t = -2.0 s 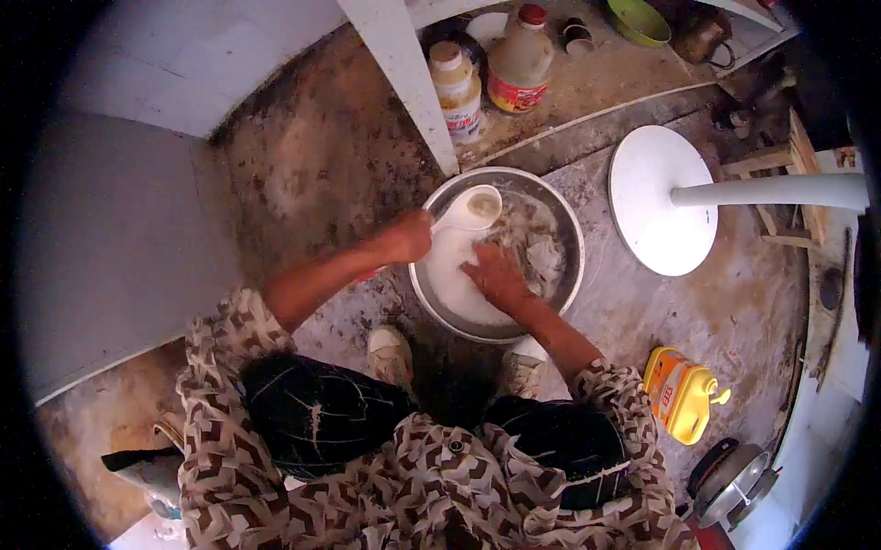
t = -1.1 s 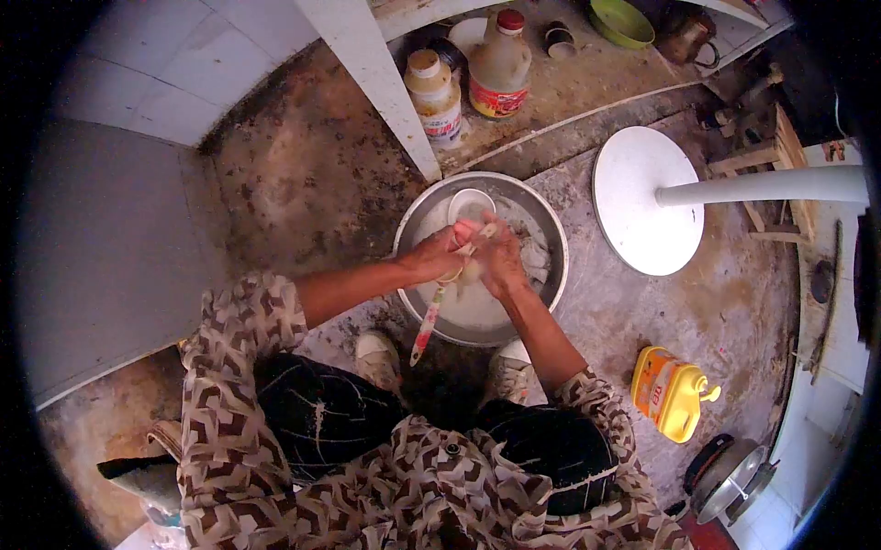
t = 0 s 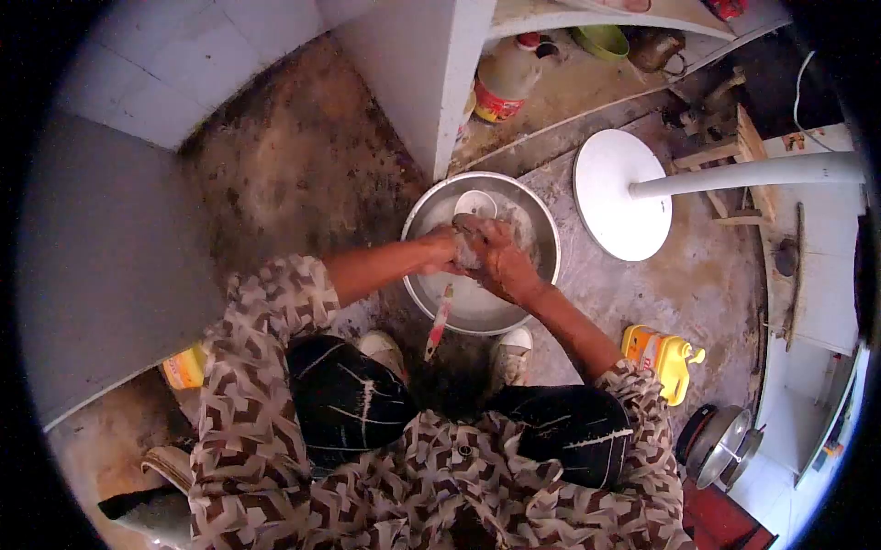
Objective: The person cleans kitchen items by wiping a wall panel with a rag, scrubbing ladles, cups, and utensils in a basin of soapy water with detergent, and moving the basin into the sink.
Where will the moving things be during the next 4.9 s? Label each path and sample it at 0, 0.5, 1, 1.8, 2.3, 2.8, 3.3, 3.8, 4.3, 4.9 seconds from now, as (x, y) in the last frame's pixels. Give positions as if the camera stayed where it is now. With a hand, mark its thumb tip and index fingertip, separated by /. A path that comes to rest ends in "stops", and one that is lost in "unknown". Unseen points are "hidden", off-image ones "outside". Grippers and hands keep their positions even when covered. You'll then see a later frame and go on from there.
small cream soup spoon: (458, 248) (459, 256) (452, 256) (474, 262) (490, 264) (462, 258) (428, 259) (437, 265) (458, 281) (484, 273)
grey dish rag: (469, 247) (485, 240) (492, 246) (515, 254) (511, 275) (504, 254) (468, 260) (486, 246) (480, 264) (490, 242)
left hand: (472, 244)/(476, 244) (458, 254)/(453, 261) (457, 243)/(465, 234) (467, 269)/(469, 263) (480, 267)/(490, 251) (464, 248)/(471, 242) (447, 253)/(456, 249) (431, 240)/(451, 254) (458, 253)/(465, 242) (492, 273)/(489, 277)
right hand: (478, 261)/(465, 229) (508, 241)/(506, 228) (500, 263)/(496, 248) (490, 237)/(480, 235) (510, 268)/(497, 254) (515, 249)/(510, 238) (493, 274)/(476, 263) (511, 260)/(498, 243) (495, 266)/(478, 237) (489, 230)/(486, 210)

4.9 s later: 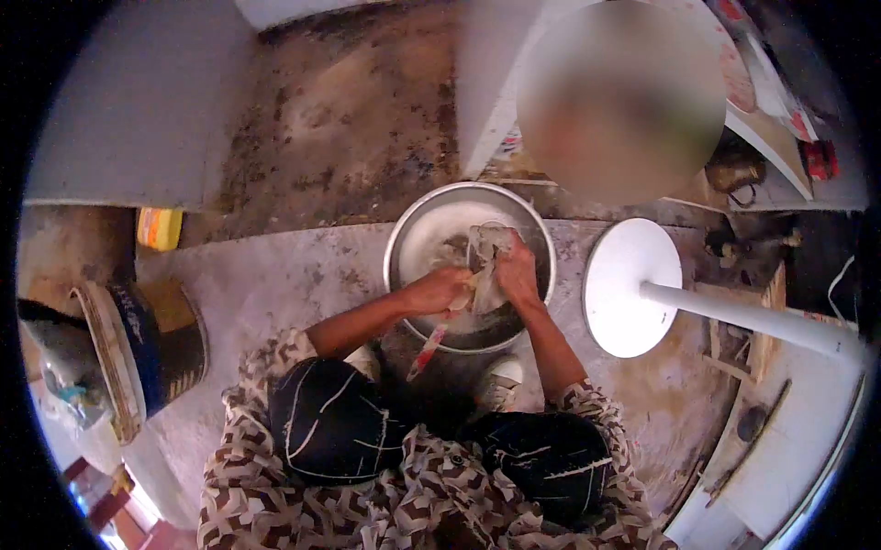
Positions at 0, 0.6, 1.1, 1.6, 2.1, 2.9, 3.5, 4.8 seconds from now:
small cream soup spoon: (468, 286) (443, 246) (431, 262) hidden hidden (473, 290) (470, 295) (459, 251)
grey dish rag: (489, 261) (463, 274) (501, 282) (477, 295) (512, 276) (488, 256) (474, 254) (475, 278)
left hand: (475, 290)/(470, 292) (455, 247)/(453, 254) (445, 254)/(442, 260) (434, 263)/(436, 248) (430, 253)/(430, 237) (465, 241)/(463, 234) (451, 248)/(461, 238) (461, 250)/(461, 246)
right hand: (495, 250)/(502, 231) (466, 280)/(478, 259) (509, 279)/(514, 254) (479, 295)/(476, 278) (516, 265)/(527, 246) (498, 257)/(490, 238) (467, 271)/(467, 252) (466, 269)/(473, 255)

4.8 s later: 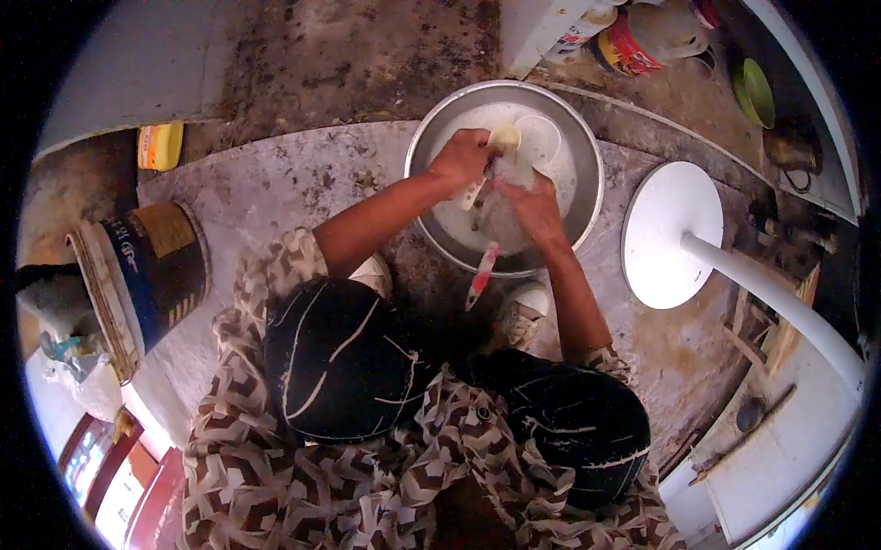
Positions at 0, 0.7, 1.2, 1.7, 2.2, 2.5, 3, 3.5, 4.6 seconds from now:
white ladle with floral handle: (496, 241) (496, 241) (496, 241) (496, 241) (496, 241) (496, 241) (496, 241) (470, 216) (488, 240)
grey dish rag: (509, 190) (504, 188) (520, 181) (535, 173) (535, 179) (520, 188) (497, 181) (524, 165) (529, 166)
left hand: (496, 155)/(496, 152) (487, 192)/(492, 189) (473, 148)/(474, 143) (490, 181)/(496, 187) (478, 168)/(481, 179) (499, 182)/(496, 194) (486, 185)/(486, 189) (483, 188)/(484, 188) (465, 175)/(469, 153)
right hand: (501, 177)/(509, 164) (522, 179)/(515, 165) (523, 168)/(532, 139) (539, 168)/(554, 143) (529, 181)/(541, 161) (519, 173)/(531, 159) (508, 188)/(503, 177) (511, 170)/(512, 159) (534, 168)/(536, 151)

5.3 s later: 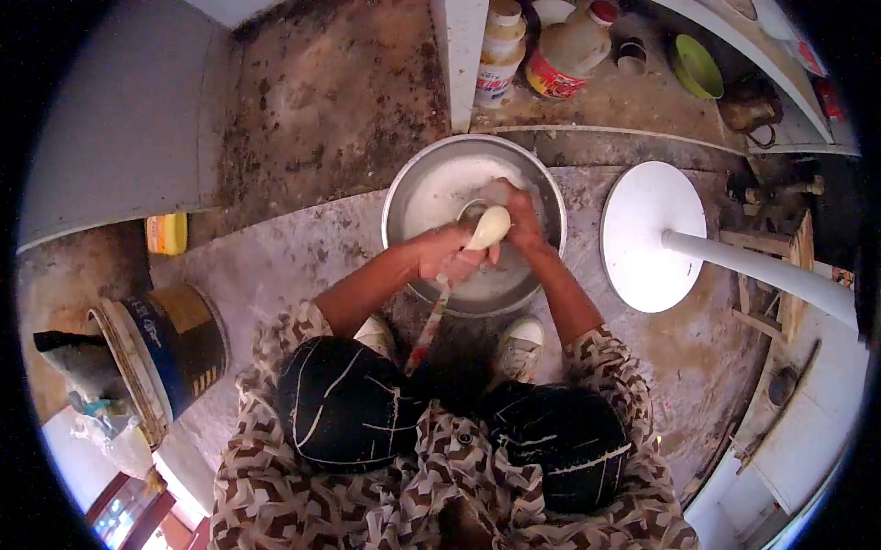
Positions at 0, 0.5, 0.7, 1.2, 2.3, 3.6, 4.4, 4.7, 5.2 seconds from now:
white ladle with floral handle: (445, 289) (445, 289) (464, 268) (465, 262) (467, 251) (452, 292) stops
small cream soup spoon: (485, 234) (458, 214) (451, 209) (446, 199) (430, 262) (426, 225) (422, 235) (424, 248) (431, 277)
grey dish rag: (493, 199) (493, 236) (507, 250) stops
white degreaser bottle: (500, 55) (500, 55) (500, 55) (500, 55) (500, 55) (500, 55) (515, 84) (550, 139) (525, 167)
white bottle cap: (504, 11) (504, 11) (504, 11) (504, 11) (504, 11) (504, 11) (537, 39) (612, 72) (575, 85)
left hand: (483, 234)/(488, 255) (434, 222)/(437, 209) (452, 227)/(454, 224) (454, 223)/(460, 224) (474, 226)/(479, 236) (429, 189)/(436, 208) (430, 201)/(433, 211) (445, 201)/(451, 213) (470, 225)/(478, 229)
right hand: (487, 205)/(489, 186) (493, 222)/(498, 195) (481, 217)/(483, 208) (468, 222)/(468, 206) (490, 214)/(498, 175) (507, 130)/(528, 99) (490, 108)/(522, 81) (526, 170)/(540, 143) (503, 204)/(516, 161)

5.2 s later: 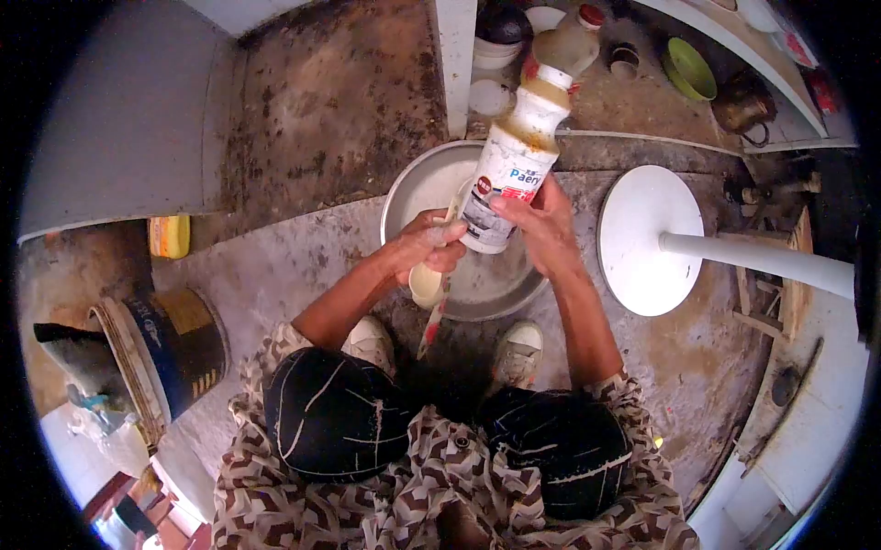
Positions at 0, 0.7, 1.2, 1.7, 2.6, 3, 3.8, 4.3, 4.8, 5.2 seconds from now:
white degreaser bottle: (513, 165) (499, 162) (499, 164) (499, 167) (497, 165) (492, 174) (537, 209) (488, 220) (489, 219) (478, 205)
white bottle cap: (553, 78) (519, 64) (522, 69) (526, 69) (522, 71) (517, 78) (603, 152) (566, 227) (581, 234) (564, 195)
left hand: (463, 226)/(472, 231) (444, 219)/(470, 231) (442, 216)/(471, 235) (445, 216)/(473, 237) (448, 215)/(472, 235) (446, 224)/(464, 237) (461, 225)/(485, 245) (425, 195)/(457, 216) (426, 196)/(445, 203) (418, 192)/(443, 199)
right hand: (494, 203)/(507, 162) (481, 223)/(496, 153) (474, 223)/(503, 156) (476, 222)/(507, 155) (477, 218)/(502, 158) (476, 218)/(494, 161) (522, 249)/(528, 185) (519, 252)/(528, 163) (584, 187)/(590, 198) (568, 175)/(576, 191)

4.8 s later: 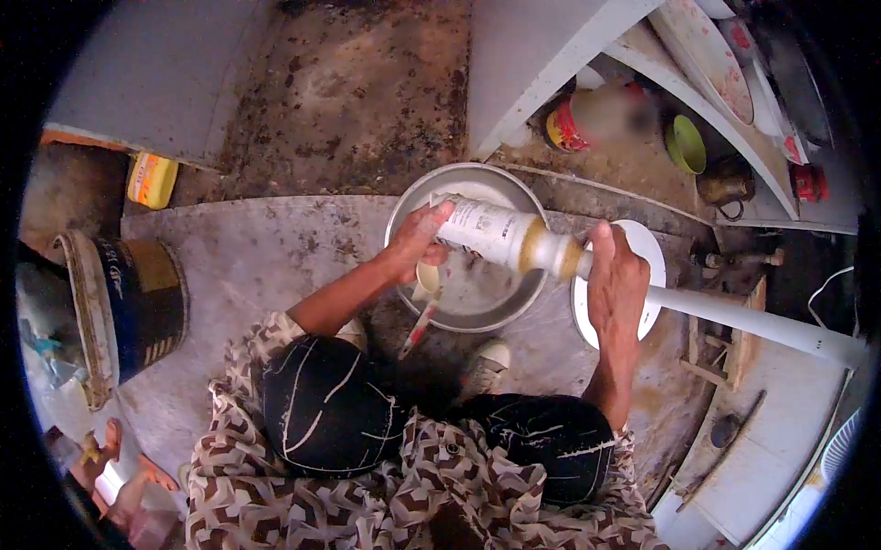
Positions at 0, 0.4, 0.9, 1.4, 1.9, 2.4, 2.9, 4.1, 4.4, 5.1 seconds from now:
small cream soup spoon: (427, 272) (428, 272) (421, 293) (416, 282) (409, 279) (407, 283) (407, 283) (407, 284) (409, 282) (425, 271)
white degreaser bottle: (507, 238) (500, 224) (499, 247) (493, 240) (467, 232) (450, 249) (455, 251) (450, 255) (458, 244) (491, 211)
white bottle cap: (589, 264) (581, 230) (566, 242) (577, 247) (577, 250) (551, 264) (531, 258) (519, 268) (527, 255) (588, 230)
left hand: (445, 204)/(457, 216) (440, 199)/(457, 212) (460, 218)/(478, 261) (444, 208)/(465, 244) (432, 202)/(461, 241) (427, 203)/(464, 227) (428, 204)/(462, 231) (424, 203)/(464, 228) (424, 202)/(459, 225) (423, 193)/(444, 210)
right hand: (599, 227)/(596, 236) (586, 214)/(585, 228) (563, 253)/(567, 221) (567, 268)/(569, 238) (570, 272)/(576, 232) (544, 294)/(533, 260) (515, 295)/(498, 278) (502, 307)/(499, 281) (511, 290)/(507, 251) (570, 227)/(582, 208)

